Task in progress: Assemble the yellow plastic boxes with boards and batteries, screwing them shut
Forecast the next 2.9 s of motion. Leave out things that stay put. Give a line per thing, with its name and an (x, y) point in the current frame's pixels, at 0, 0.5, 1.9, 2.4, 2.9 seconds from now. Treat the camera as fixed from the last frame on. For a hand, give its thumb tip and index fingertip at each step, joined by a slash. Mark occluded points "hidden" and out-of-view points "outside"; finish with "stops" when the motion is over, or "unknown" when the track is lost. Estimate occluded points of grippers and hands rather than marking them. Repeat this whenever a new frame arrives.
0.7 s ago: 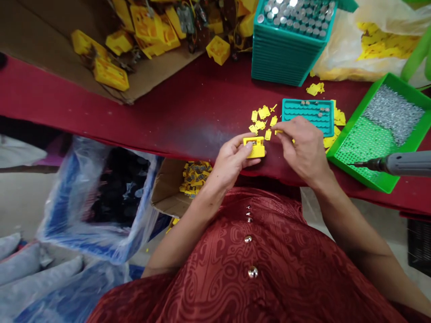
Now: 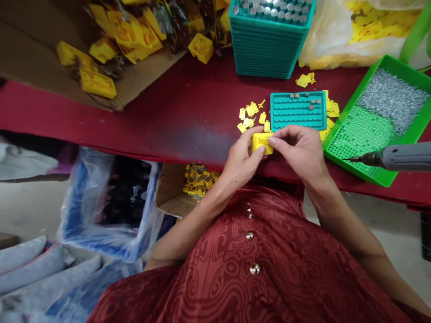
yellow plastic box: (263, 143) (265, 145) (281, 152) (291, 155) (301, 156)
small yellow battery cover: (265, 140) (266, 142) (281, 149) (292, 153) (301, 153)
grey electric screwdriver: (401, 157) (401, 157) (401, 157) outside outside
left hand: (271, 147)/(265, 129) (272, 146)/(269, 132) (294, 160)/(280, 142) (307, 162)/(291, 146) (318, 165)/(300, 147)
right hand: (267, 138)/(268, 141) (271, 139)/(273, 144) (372, 191)/(366, 157) outside outside

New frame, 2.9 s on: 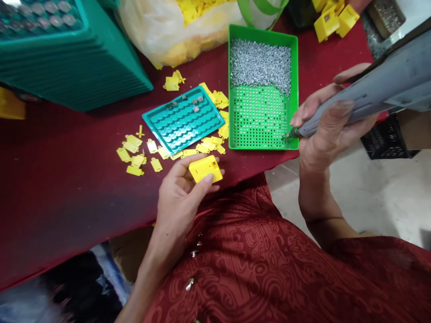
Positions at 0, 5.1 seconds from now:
grey electric screwdriver: (367, 97) (385, 18)
left hand: (222, 172)/(206, 157) (142, 247)/(151, 249)
right hand: (341, 99)/(332, 85) (420, 87)/(412, 80)

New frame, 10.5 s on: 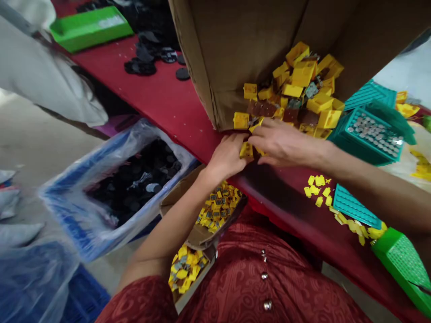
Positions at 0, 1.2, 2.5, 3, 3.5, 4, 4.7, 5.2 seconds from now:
yellow plastic box: (246, 151) (260, 155) (250, 160) (272, 214) (280, 198) (290, 212) (288, 199) (289, 212)
yellow plastic box: hidden (321, 158) (303, 154) stops
circuit board with wired buzzer: hidden hidden hidden (288, 211) (299, 191) (303, 204) (294, 197) (293, 201)
left hand: (248, 159)/(250, 143) (267, 155)/(261, 149) (257, 151)/(254, 158) (274, 203)/(277, 211) (283, 188)/(279, 186) (284, 201)/(294, 207) (296, 196)/(287, 189) (299, 208)/(289, 205)
right hand: (259, 156)/(254, 147) (315, 164)/(310, 149) (268, 157)/(263, 155) (292, 197)/(286, 197) (316, 196)/(311, 186) (322, 193)/(320, 183) (305, 215)/(301, 209) (305, 212)/(301, 214)

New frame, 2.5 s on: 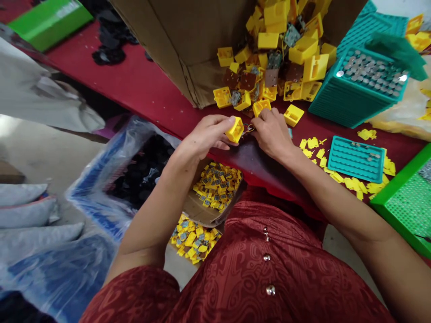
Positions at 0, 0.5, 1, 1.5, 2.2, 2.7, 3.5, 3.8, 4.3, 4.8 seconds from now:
yellow plastic box: (234, 130) (260, 180) (266, 163) (279, 176) (277, 165) (278, 177) (306, 188) (300, 196) (289, 193) (283, 182)
circuit board with wired buzzer: hidden (276, 176) (284, 152) (289, 165) (286, 164) (285, 168) (322, 185) (315, 182) (303, 178) (296, 161)
left hand: (238, 119)/(239, 127) (260, 169)/(265, 176) (268, 152)/(265, 152) (273, 167)/(282, 171) (284, 160)/(277, 156) (287, 170)/(279, 171) (302, 181)/(309, 183) (298, 182)/(306, 189) (292, 179)/(300, 196) (288, 172)/(297, 174)
right hand: (255, 126)/(251, 126) (279, 161)/(274, 162) (301, 154)/(296, 145) (308, 150)/(306, 139) (298, 179)/(294, 175) (298, 177)/(294, 180) (327, 199)/(327, 196) (328, 175)/(324, 176) (322, 173)/(320, 173) (321, 183)/(320, 182)

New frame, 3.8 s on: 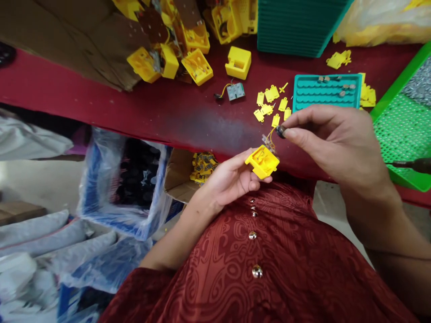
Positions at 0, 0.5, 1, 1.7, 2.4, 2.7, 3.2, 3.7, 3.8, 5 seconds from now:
yellow plastic box: (263, 161) (247, 162) (239, 151) (250, 153) (256, 151) (253, 154) (251, 156) (246, 157) (245, 157) (239, 154)
circuit board with wired buzzer: (268, 142) (255, 141) (243, 122) (262, 130) (267, 125) (266, 129) (265, 129) (265, 141) (264, 136) (239, 170)
left hand: (259, 146)/(268, 153) (247, 145)/(261, 161) (236, 138)/(256, 138) (246, 144)/(255, 139) (250, 139)/(260, 135) (266, 160)/(260, 140) (268, 160)/(258, 140) (269, 158)/(255, 148) (265, 153)/(253, 146) (244, 155)/(244, 139)
right hand: (279, 130)/(277, 131) (274, 129)/(272, 129) (276, 141)/(274, 141) (259, 159)/(255, 160) (266, 157)/(257, 156) (267, 160)/(257, 164) (275, 153)/(266, 153) (260, 134)/(272, 140) (256, 137)/(268, 138) (246, 167)/(241, 171)

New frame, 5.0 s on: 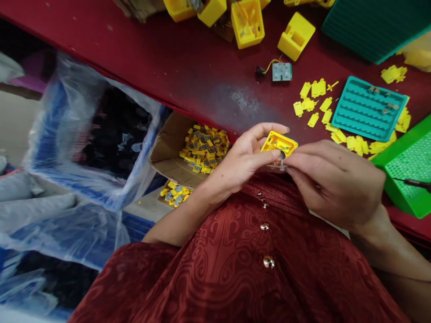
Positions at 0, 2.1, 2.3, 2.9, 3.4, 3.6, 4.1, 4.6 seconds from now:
grey electric screwdriver: (419, 185) outside outside outside outside outside outside outside
yellow plastic box: (278, 147) (360, 189) (383, 208) (376, 208) (386, 202) (388, 184) (380, 176) (356, 180)
circuit board with wired buzzer: (278, 165) (359, 193) (383, 212) (373, 212) (384, 206) (387, 185) (380, 176) (356, 180)
green tray of screws: (411, 175) (411, 175) (411, 175) outside outside outside stops
left hand: (290, 151)/(286, 132) (374, 192)/(379, 178) (383, 209)/(396, 206) (371, 210)/(385, 210) (394, 210)/(396, 198) (410, 192)/(389, 170) (405, 185)/(380, 165) (370, 185)/(360, 171)
right hand: (287, 164)/(281, 168) outside outside outside outside outside outside outside

